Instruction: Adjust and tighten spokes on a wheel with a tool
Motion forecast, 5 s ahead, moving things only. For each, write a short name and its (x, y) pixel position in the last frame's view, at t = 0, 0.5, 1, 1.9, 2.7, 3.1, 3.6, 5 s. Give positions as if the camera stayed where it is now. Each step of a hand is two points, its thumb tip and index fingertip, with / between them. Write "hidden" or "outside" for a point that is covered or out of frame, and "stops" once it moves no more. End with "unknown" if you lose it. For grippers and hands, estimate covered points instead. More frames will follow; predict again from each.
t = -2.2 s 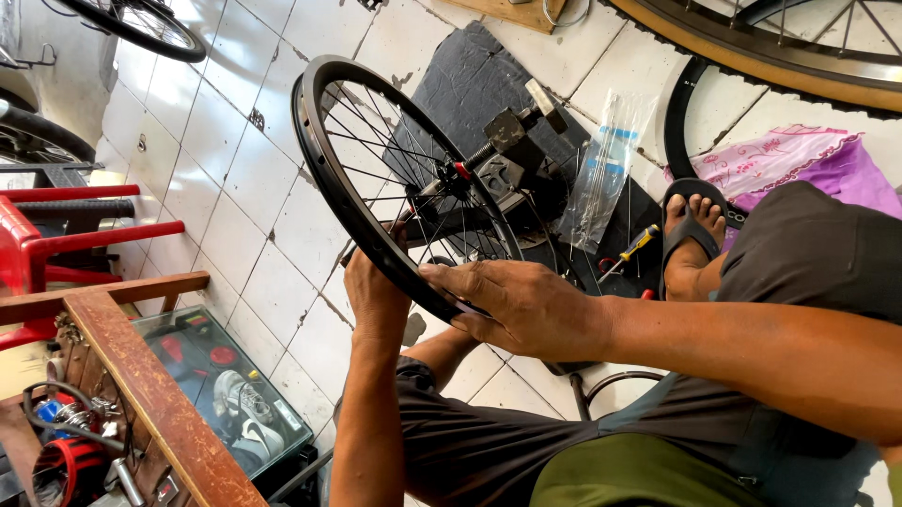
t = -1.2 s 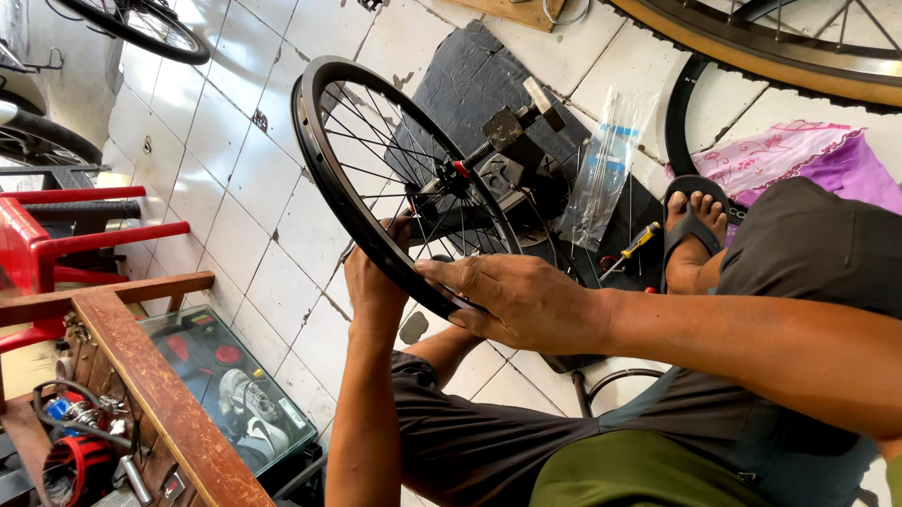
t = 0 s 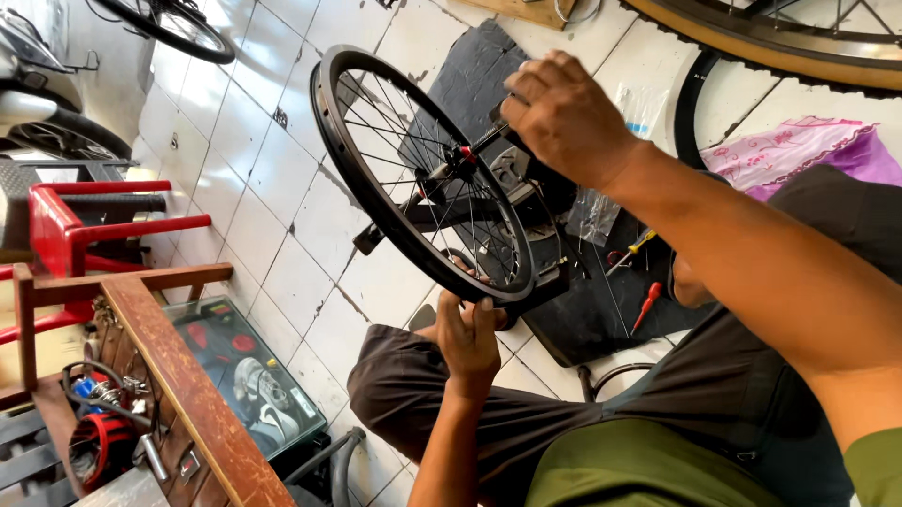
left hand: (481, 304)/(473, 282) (476, 298)/(476, 283) (429, 270)/(437, 259) (402, 267)/(380, 238) (371, 231)/(388, 214) (384, 240)/(400, 228) (413, 256)/(422, 240) (425, 267)/(430, 249)
right hand: (511, 115)/(513, 113) (552, 78)/(558, 71) (500, 125)/(504, 116) (494, 225)/(502, 210) (507, 216)/(523, 221) (527, 224)/(546, 219) (527, 216)/(545, 213) (514, 98)/(508, 102)

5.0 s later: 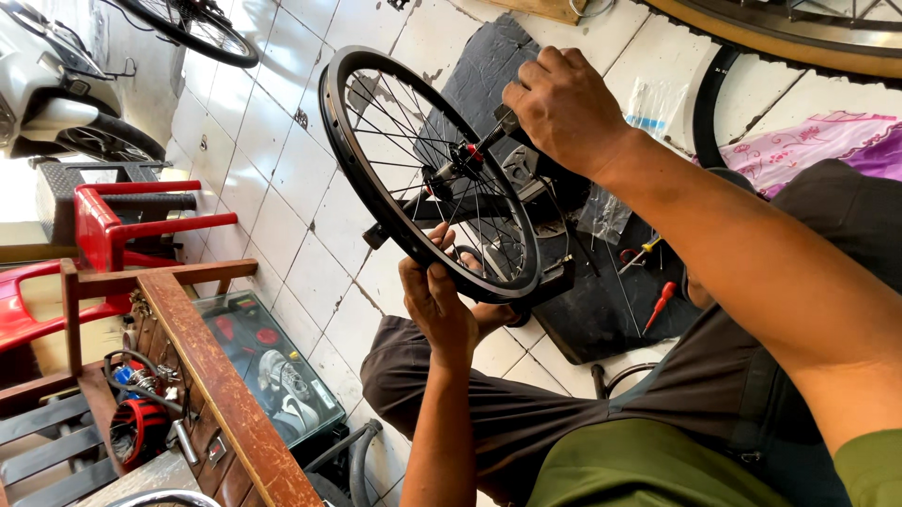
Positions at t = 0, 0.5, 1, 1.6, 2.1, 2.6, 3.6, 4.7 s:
black spoked bicycle wheel: (431, 173) (432, 171) (432, 170) (424, 164) (409, 170) (418, 182) (432, 167) (435, 174)
small red spoke wrench: (627, 256) (627, 256) (627, 256) (627, 256) hidden hidden (503, 241) (497, 259)
left hand: (433, 264)/(439, 246) (432, 260)/(438, 242) (433, 263)/(439, 243) (455, 282)/(456, 266) (490, 307)/(484, 285) (490, 304)/(484, 285) (509, 291)/(500, 279) (515, 297)/(500, 277)
right hand: (525, 94)/(519, 99) (535, 99)/(536, 115) (528, 79)/(531, 79) (534, 203)/(559, 197) (650, 256)/(654, 252) (632, 262)/(623, 259) (514, 232)/(515, 228) (487, 254)/(509, 262)

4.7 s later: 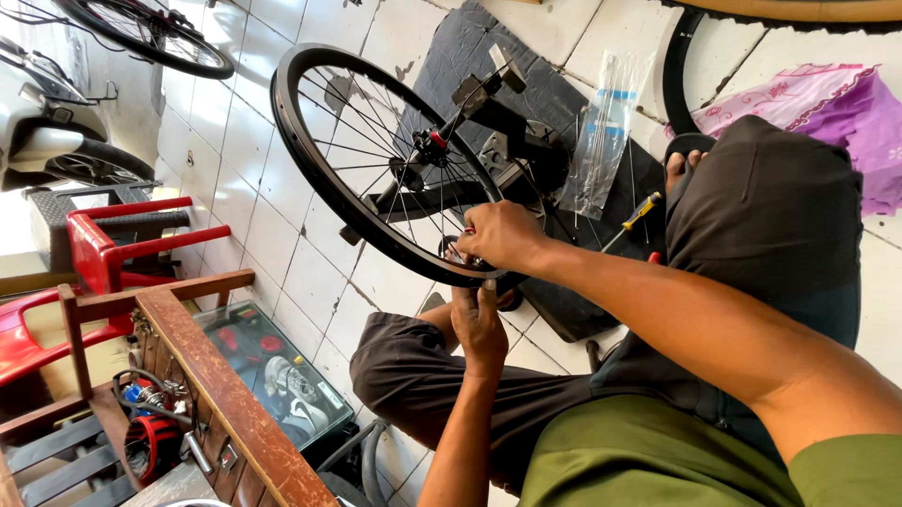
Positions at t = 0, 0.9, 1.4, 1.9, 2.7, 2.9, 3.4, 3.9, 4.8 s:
left hand: (485, 276)/(471, 259) (488, 281)/(474, 261) (483, 278)/(476, 261) (475, 280)/(470, 268) (478, 283)/(479, 276) (479, 282)/(481, 274) (466, 286)/(469, 274) (459, 280)/(472, 263) (465, 247)/(468, 245)
right hand: (456, 238)/(479, 243) (451, 237)/(486, 243) (464, 231)/(482, 238) (460, 224)/(464, 222) (458, 223)/(461, 223) (455, 233)/(460, 238) (451, 233)/(456, 242) (450, 241)/(472, 243) (455, 236)/(461, 239)

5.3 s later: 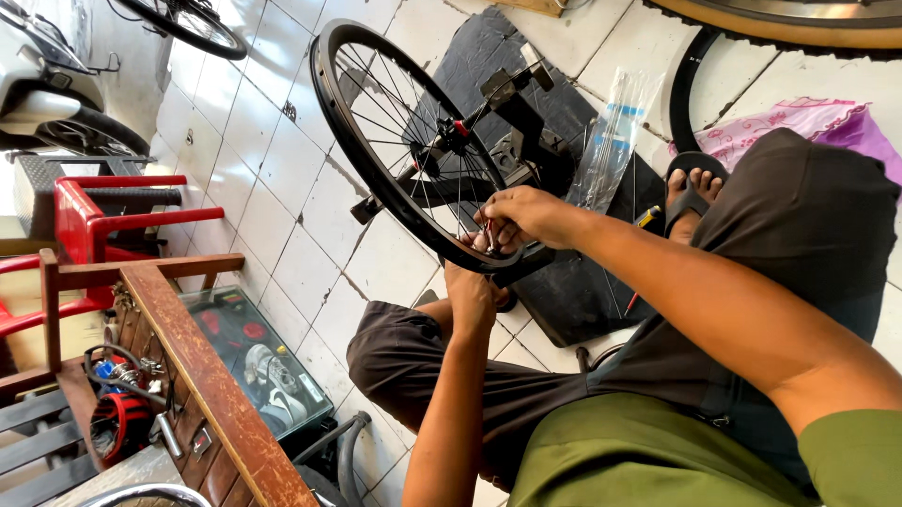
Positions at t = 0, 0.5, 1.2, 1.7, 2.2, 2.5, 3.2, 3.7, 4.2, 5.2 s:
black spoked bicycle wheel: (420, 145) (419, 147) (417, 147) (418, 144) (416, 143) (417, 145) (415, 144) (420, 143) (401, 152) (383, 161)
small red spoke wrench: (489, 232) (485, 237) (485, 240) (486, 236) (485, 234) (482, 238) (483, 235) (499, 178) (377, 190) (369, 183)
left hand: (484, 234)/(479, 236) (485, 230)/(481, 231) (483, 229)/(483, 232) (477, 233)/(485, 241) (479, 230)/(482, 235) (465, 231)/(483, 244) (476, 239)/(471, 241) (473, 252)/(459, 228) (391, 162)/(391, 165) (383, 156)/(383, 156)
right hand: (479, 210)/(481, 218) (471, 220)/(484, 224) (468, 222)/(485, 233) (471, 225)/(480, 213) (477, 213)/(486, 230) (466, 224)/(480, 217) (472, 218)/(483, 230) (498, 149)/(503, 171) (575, 178)/(586, 188) (590, 232)/(604, 238)

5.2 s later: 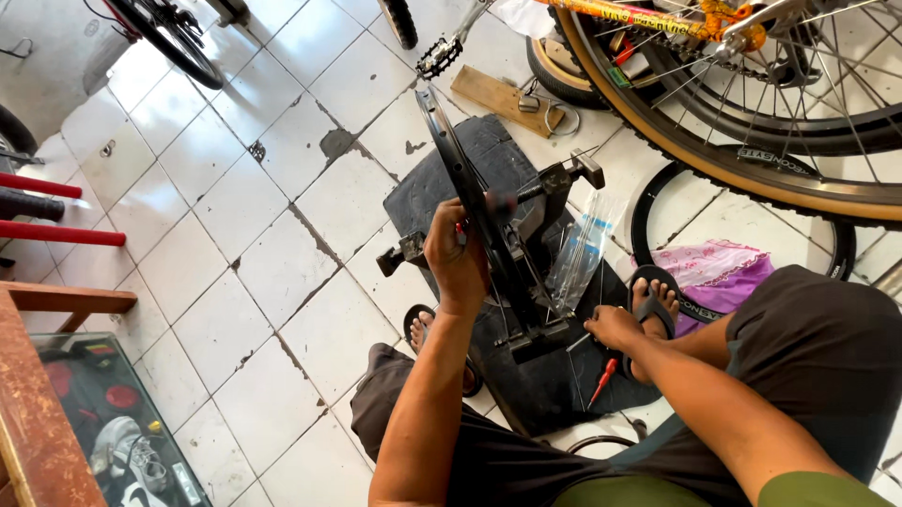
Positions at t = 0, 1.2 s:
left hand: (483, 206)/(484, 206) (501, 219)/(506, 214)

